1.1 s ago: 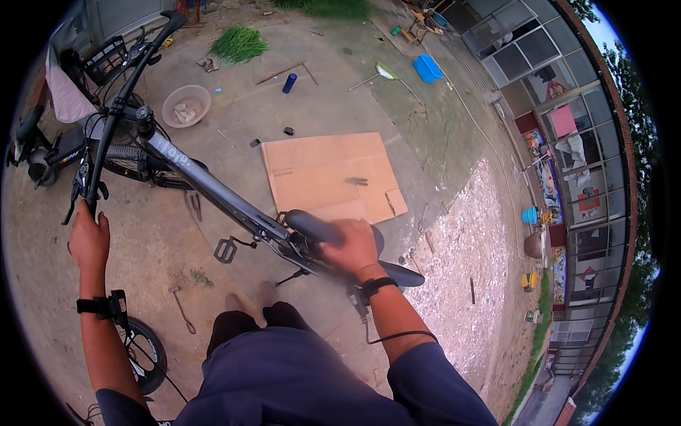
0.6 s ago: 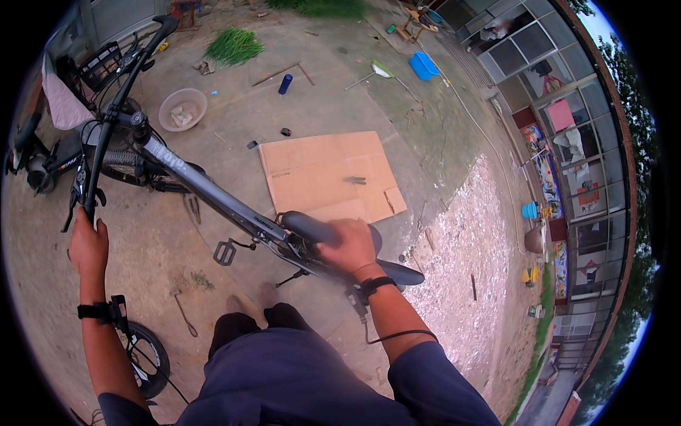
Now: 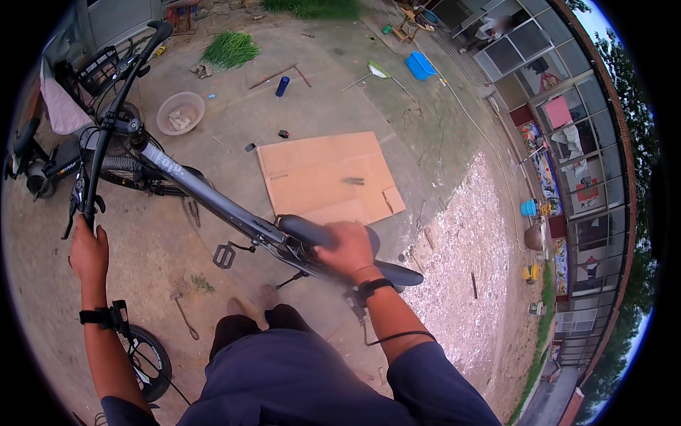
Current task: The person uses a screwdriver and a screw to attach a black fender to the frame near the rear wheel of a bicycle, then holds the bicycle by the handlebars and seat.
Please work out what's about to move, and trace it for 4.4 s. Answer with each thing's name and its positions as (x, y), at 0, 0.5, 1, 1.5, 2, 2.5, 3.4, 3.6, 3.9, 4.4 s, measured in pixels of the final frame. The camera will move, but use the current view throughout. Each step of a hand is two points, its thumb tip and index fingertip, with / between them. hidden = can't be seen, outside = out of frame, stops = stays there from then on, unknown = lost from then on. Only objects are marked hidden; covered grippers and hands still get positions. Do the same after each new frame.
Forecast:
gray mountain bicycle: (234, 215) (235, 219) (203, 241) (193, 242) (192, 244) (187, 246) (192, 248) (201, 254) (221, 252) (275, 247)
left hand: (95, 229)/(83, 218) (92, 241)/(79, 232) (79, 274)/(69, 269) (81, 281)/(71, 275) (83, 283)/(66, 267) (89, 303)/(66, 281) (91, 322)/(60, 296) (94, 326)/(64, 300) (98, 324)/(69, 297) (133, 323)/(102, 294)
right hand: (321, 248)/(329, 228) (332, 258)/(342, 233) (311, 286)/(321, 260) (311, 291)/(320, 265) (310, 291)/(319, 264) (307, 290)/(317, 263) (325, 311)/(340, 280) (330, 314)/(345, 283) (336, 311)/(348, 279) (361, 295)/(372, 265)

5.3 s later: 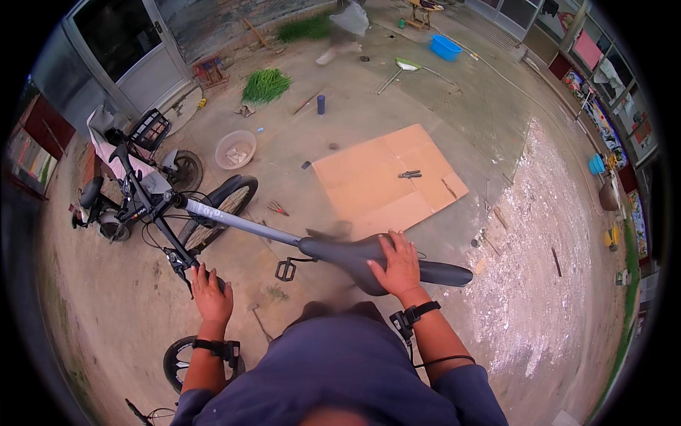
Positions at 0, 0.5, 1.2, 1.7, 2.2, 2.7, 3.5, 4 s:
gray mountain bicycle: (271, 233) (261, 237) (243, 225) stops
left hand: (226, 286)/(213, 271) (224, 292)/(211, 275) (381, 291)/(384, 270) (473, 288)/(481, 272) (519, 278)/(521, 267) (543, 253)/(539, 245) (574, 191)/(570, 186) (571, 158)/(567, 154)
right hand: (372, 263)/(383, 237) (370, 272)/(386, 246) (475, 333)/(483, 325) (470, 383)/(466, 383) (508, 372)/(505, 371) (562, 315)/(559, 316) (590, 249)/(588, 251) (592, 193)/(591, 194)

